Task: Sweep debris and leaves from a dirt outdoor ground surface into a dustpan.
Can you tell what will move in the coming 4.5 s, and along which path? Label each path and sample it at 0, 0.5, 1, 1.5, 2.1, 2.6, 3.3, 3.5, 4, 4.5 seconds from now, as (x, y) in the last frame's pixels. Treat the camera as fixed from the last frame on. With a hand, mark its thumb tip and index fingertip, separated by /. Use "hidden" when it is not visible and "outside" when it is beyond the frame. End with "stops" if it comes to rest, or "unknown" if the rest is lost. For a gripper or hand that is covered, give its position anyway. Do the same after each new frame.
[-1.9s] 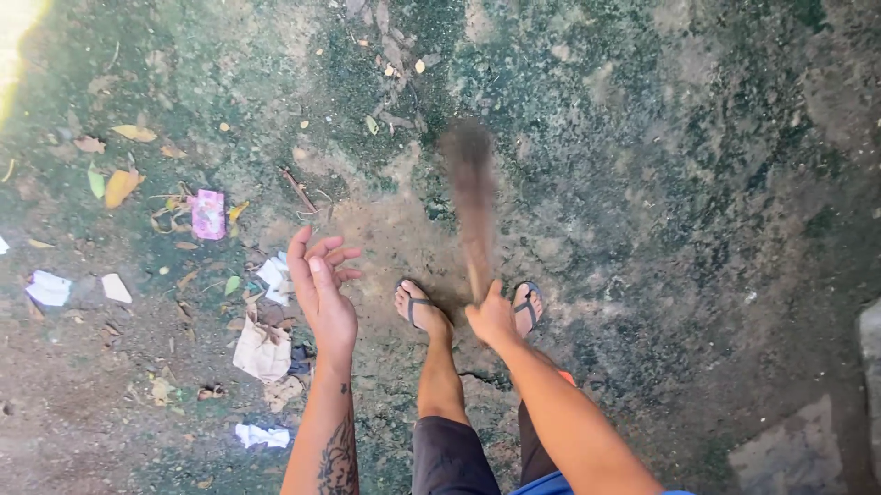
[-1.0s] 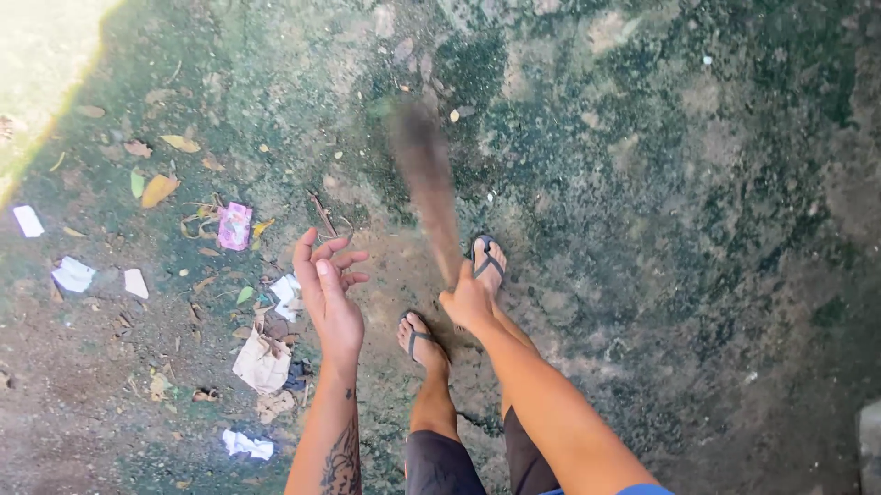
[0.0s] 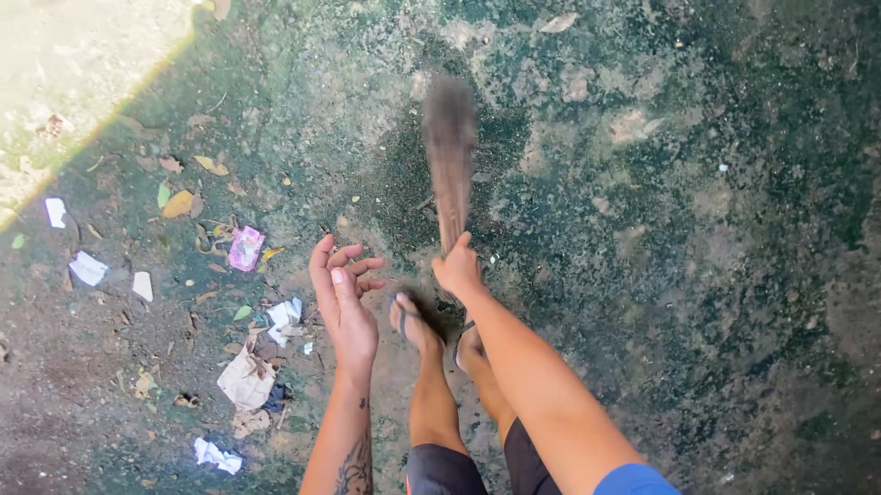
brown stick broom: (450, 172) (475, 232) (394, 246) (381, 278) (449, 136) (478, 42) outside (571, 8) outside outside
left hand: (335, 269)/(329, 238) (290, 217)/(306, 194) (248, 212)/(269, 188) (213, 196)/(232, 171) (259, 124)/(270, 100) outside outside outside outside outside
right hand: (436, 263)/(462, 234) (451, 319)/(489, 295) (385, 347)/(419, 313) (358, 364)/(398, 334) (440, 243)/(468, 227) (513, 129)/(525, 101) (590, 110)/(606, 74) (551, 85)/(580, 63) (589, 12)/(618, 5) outside

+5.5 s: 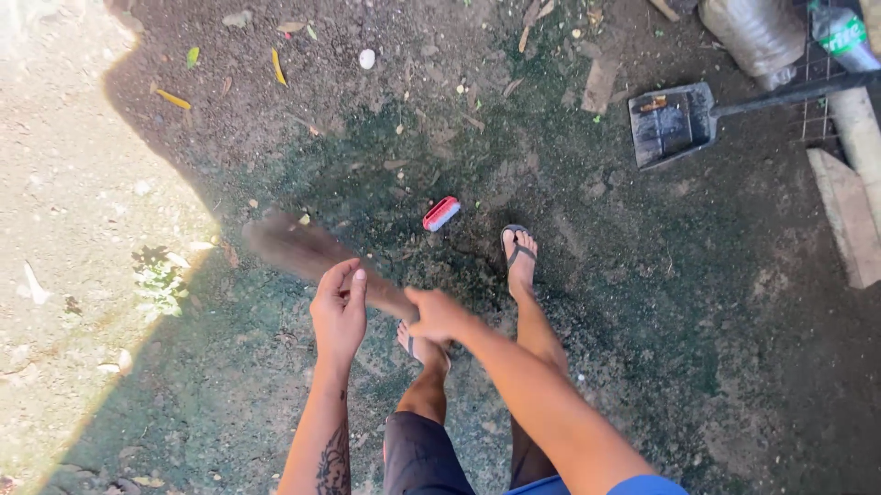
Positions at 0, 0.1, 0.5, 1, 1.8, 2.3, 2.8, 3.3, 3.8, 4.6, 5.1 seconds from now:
brown stick broom: (335, 264) (345, 254) (569, 117) (554, 61) (641, 52) (647, 11) outside outside outside (409, 23) (309, 93)
left hand: (359, 272)/(355, 262) (360, 260)/(354, 250) (402, 212)/(392, 204) (477, 100)/(463, 91) (480, 63)/(468, 54) (465, 23)/(454, 17) outside (436, 15)/(412, 19) (408, 33)/(381, 38) (362, 121)/(335, 127) (327, 172)/(305, 178)
right hand: (410, 330)/(412, 304) (423, 326)/(424, 298) (542, 184)/(566, 176) (585, 154)/(592, 135) (622, 113)/(643, 103) (631, 80)/(648, 70) (635, 43)/outside (608, 8)/outside (559, 4)/outside (501, 70)/(490, 40) (423, 105)/(396, 75)

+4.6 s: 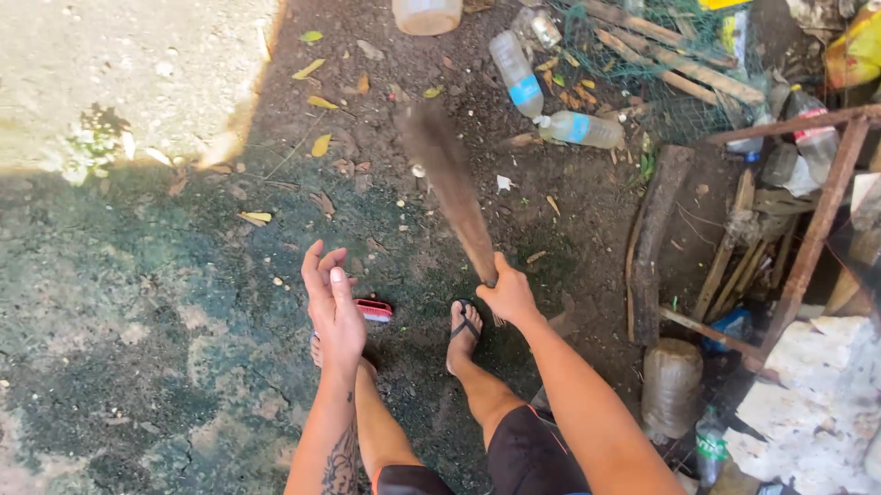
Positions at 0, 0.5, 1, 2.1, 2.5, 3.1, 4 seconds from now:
brown stick broom: (456, 195) (344, 164) (292, 162) (329, 224) (476, 253) (368, 270) (354, 328)
left hand: (336, 267)/(317, 243) (274, 273)/(258, 250) (202, 284)/(187, 263) (179, 305)/(181, 277) (219, 313)/(222, 280) (194, 330)/(201, 295) (60, 327)/(76, 287)
right hand: (480, 288)/(494, 259) (412, 252)/(415, 213) (360, 238)/(365, 202) (375, 328)/(391, 293) (460, 308)/(481, 305) (382, 346)/(404, 326) (297, 388)/(320, 389)

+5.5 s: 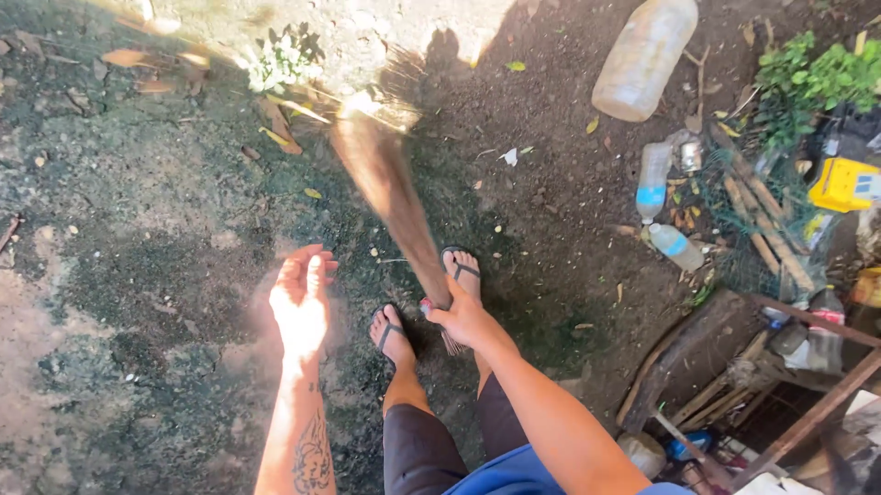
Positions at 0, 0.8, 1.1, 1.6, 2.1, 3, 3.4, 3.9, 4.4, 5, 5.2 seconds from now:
brown stick broom: (399, 213) (587, 162) (569, 162) (451, 138) (423, 65) outside outside outside outside outside outside
left hand: (318, 258)/(320, 247) (368, 196)/(370, 188) (400, 178)/(402, 171) (402, 129)/(396, 115) (349, 79)/(345, 69) outside outside outside outside outside outside
right hand: (431, 321)/(442, 280) (555, 214)/(572, 211) (562, 226)/(586, 200) (493, 227)/(500, 198) (481, 158)/(491, 116) (526, 30)/outside outside outside outside outside outside

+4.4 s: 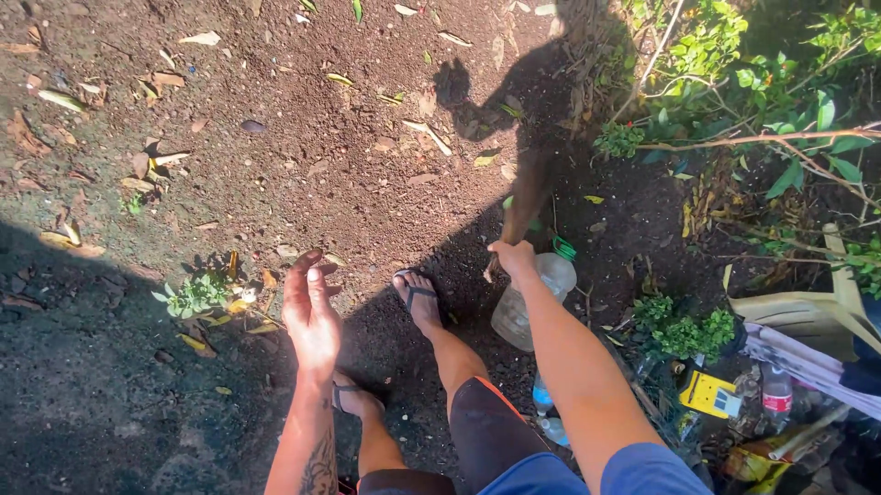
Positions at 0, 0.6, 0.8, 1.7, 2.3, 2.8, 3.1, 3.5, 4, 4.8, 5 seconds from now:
brown stick broom: (522, 206) (482, 164) (371, 172) (434, 221) (340, 261) (196, 295) (265, 437) (132, 242) (298, 373) (188, 242) (202, 303)
left hand: (316, 268)/(318, 252) (285, 262)/(290, 243) (280, 265)/(284, 245) (194, 314)/(196, 291) (116, 381)/(122, 353) outside/(18, 477) outside outside outside outside outside
right hand: (492, 246)/(507, 252) (467, 222)/(486, 212) (434, 257)/(440, 221) (409, 273)/(433, 266) (322, 294)/(326, 300) (275, 354)/(288, 312) (309, 433)/(315, 399) (230, 259)/(204, 214) (329, 346)/(326, 336) (249, 225)/(234, 201) (265, 291)/(257, 258)

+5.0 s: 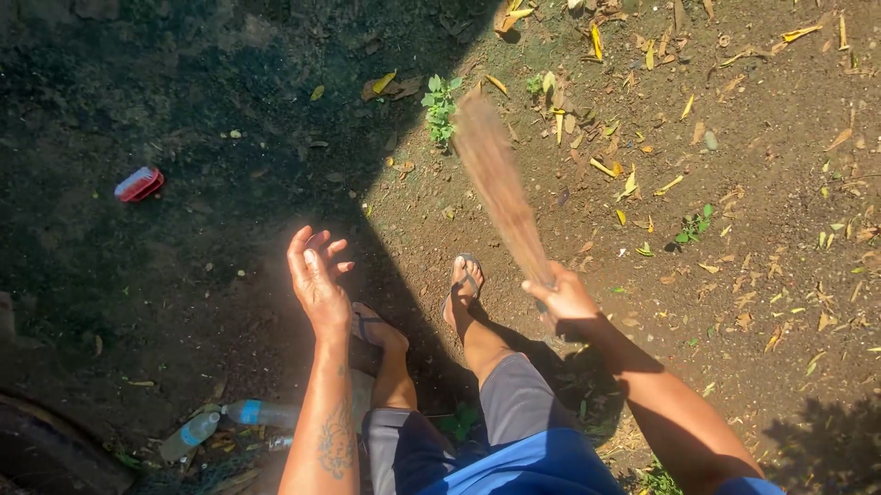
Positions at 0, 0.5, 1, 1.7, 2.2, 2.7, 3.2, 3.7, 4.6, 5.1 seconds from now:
brown stick broom: (507, 203) (533, 111) (361, 200) (244, 154) (277, 160) (345, 121) (248, 101) (362, 80) outside outside
left hand: (309, 251)/(307, 229) (327, 239)/(340, 229) (400, 229)/(387, 217) (289, 197)/(282, 207) (248, 211)/(238, 217) (243, 199)/(234, 200) (227, 124)/(218, 124) outside outside outside
right hand: (525, 284)/(537, 264) (514, 206)/(540, 193) (400, 227)/(400, 229) (280, 210)/(293, 212) (289, 231)/(309, 218) (358, 180)/(369, 184) (281, 142)/(294, 150) (399, 124)/(409, 106) outside outside

